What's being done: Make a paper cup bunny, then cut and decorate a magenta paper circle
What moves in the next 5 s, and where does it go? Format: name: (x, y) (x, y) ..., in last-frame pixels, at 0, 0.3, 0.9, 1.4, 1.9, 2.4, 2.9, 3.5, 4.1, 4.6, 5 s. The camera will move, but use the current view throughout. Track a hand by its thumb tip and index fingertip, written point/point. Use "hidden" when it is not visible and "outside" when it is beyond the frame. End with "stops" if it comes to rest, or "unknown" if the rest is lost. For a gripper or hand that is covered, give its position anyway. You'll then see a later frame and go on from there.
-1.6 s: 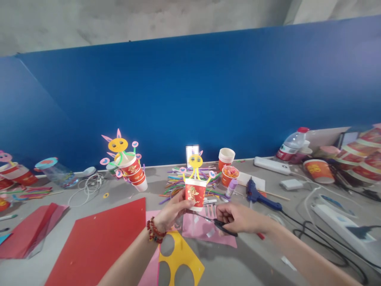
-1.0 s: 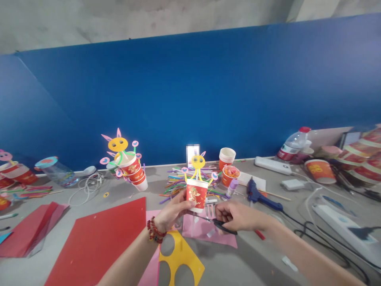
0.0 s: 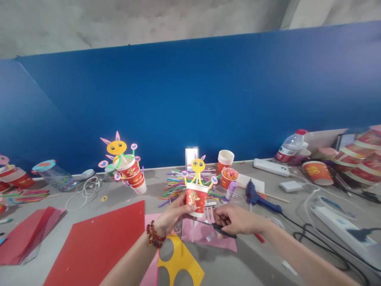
small paper cup bunny with yellow arms: (196, 193) (196, 194) (197, 194) (196, 195) (193, 192) (165, 172) (160, 167) stops
black-handled scissors: (215, 227) (215, 227) (214, 226) (214, 226) (213, 225) (208, 225) (210, 225) (210, 224) (210, 224) (210, 226) (217, 219)
left hand: (196, 207)/(199, 196) (196, 207)/(199, 196) (197, 206)/(199, 197) (197, 207)/(199, 196) (195, 206)/(194, 190) (169, 182)/(166, 172) (161, 171)/(160, 167) (166, 174)/(155, 167) (169, 173)/(158, 166) (167, 179)/(157, 172) outside/(205, 273)
right hand: (222, 233)/(225, 227) (222, 235)/(226, 226) (218, 235)/(224, 225) (218, 236)/(225, 223) (224, 229)/(224, 229) (213, 229)/(216, 232) (214, 229)/(217, 230) (214, 228)/(218, 230) (215, 229)/(218, 230) (215, 228)/(218, 231) (224, 224)/(224, 226)

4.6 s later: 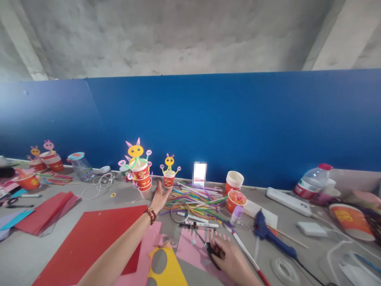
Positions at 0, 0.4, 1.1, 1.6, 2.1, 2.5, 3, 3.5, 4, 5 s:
black-handled scissors: (208, 247) (216, 241) (239, 273) (245, 277) (254, 282) stops
yellow paper with circular cutouts: (167, 269) (171, 271) (163, 270) outside (176, 281) stops
left hand: (172, 188)/(163, 179) outside outside (172, 247)/(176, 250) (174, 260)/(181, 252) (176, 246)/(186, 240) (190, 232)/(192, 233) (187, 234)/(195, 231) (189, 237)/(194, 229) (171, 283)/(181, 257)
right hand: (212, 252)/(215, 255) (223, 250)/(223, 251) outside (211, 262)/(216, 266) (203, 256)/(203, 259) (202, 256)/(201, 257) (204, 257)/(202, 258) (206, 256)/(201, 253) (210, 255)/(209, 262) (205, 255)/(204, 253)

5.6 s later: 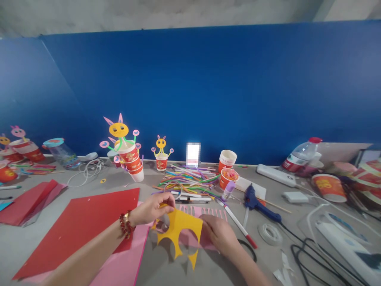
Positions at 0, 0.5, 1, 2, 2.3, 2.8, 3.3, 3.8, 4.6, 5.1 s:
yellow paper with circular cutouts: (179, 229) (188, 218) (188, 218) (187, 225) (190, 235) (188, 220) (188, 220) (188, 223) (188, 231) (180, 217)
left hand: (173, 208)/(172, 208) (178, 206)/(178, 200) (173, 203)/(176, 206) (181, 214)/(181, 222) (185, 230)/(184, 236) (185, 221)/(186, 216) (183, 220)/(189, 217) (181, 218)/(181, 228) (181, 226)/(186, 220) (170, 213)/(163, 226)

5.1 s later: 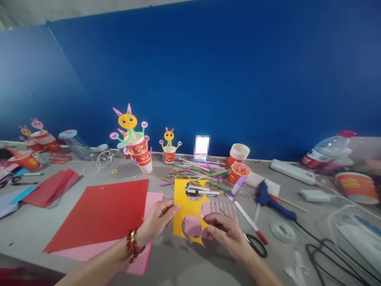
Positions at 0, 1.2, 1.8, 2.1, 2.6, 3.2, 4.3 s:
yellow paper with circular cutouts: (189, 208) (188, 179) stops
magenta paper sheet: hidden hidden hidden hidden (138, 257) (138, 257) (108, 269)
large light pink paper sheet: (138, 254) (138, 254) (138, 254) (138, 254) (136, 248) (136, 229) (135, 207)
left hand: (179, 205)/(172, 217) (130, 239)/(136, 207) (133, 253)/(141, 216) (133, 253)/(140, 217) (130, 264)/(140, 218) (127, 238)/(138, 220) (114, 227)/(129, 213)
right hand: (207, 225)/(203, 225) (203, 220)/(203, 228) (158, 273)/(155, 255) (157, 272)/(154, 255) (152, 275)/(148, 254) outside/(156, 267) (147, 282)/(135, 279)

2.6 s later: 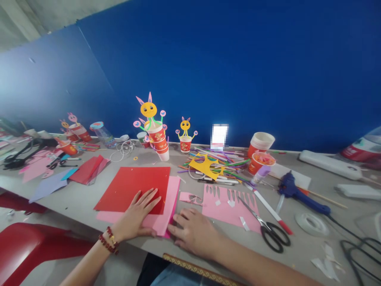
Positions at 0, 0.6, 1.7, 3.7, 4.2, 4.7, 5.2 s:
magenta paper sheet: (170, 227) (170, 227) (145, 226) hidden (188, 241) (184, 233) (184, 231)
large light pink paper sheet: (160, 222) (159, 206) (158, 188) (124, 217) stops
left hand: (155, 234)/(161, 198) (151, 214)/(160, 200) (140, 203)/(152, 193) (189, 187)/(201, 183) (169, 195)/(173, 190) (183, 202)/(188, 194) (205, 248)/(218, 223)
right hand: (175, 245)/(170, 228) (183, 254)/(177, 239) (177, 241)/(167, 237) unknown

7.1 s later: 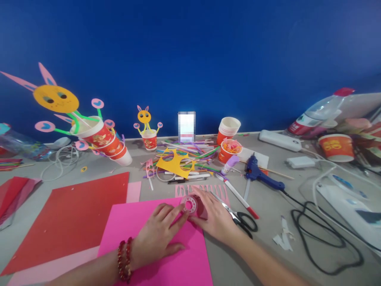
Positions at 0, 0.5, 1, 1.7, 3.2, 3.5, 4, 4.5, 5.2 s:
thin black pen: (179, 181) (179, 181) (179, 181) (179, 181) (179, 178) (179, 178) (190, 170) (191, 177) (206, 195)
left hand: (186, 248)/(190, 213) (185, 245)/(190, 211) (186, 244)/(190, 214) (178, 233)/(191, 214) (184, 241)/(191, 215) (184, 242)/(192, 216) (184, 244)/(189, 215) (184, 244)/(189, 216) (182, 237)/(188, 215)
right hand: (191, 215)/(190, 188) (190, 214)/(189, 189) (189, 216)/(189, 191) (267, 197)/(263, 196) (183, 180)/(181, 178) (181, 176)/(181, 174) (187, 173)/(187, 178) (187, 179)/(190, 185) (207, 188)/(204, 186)

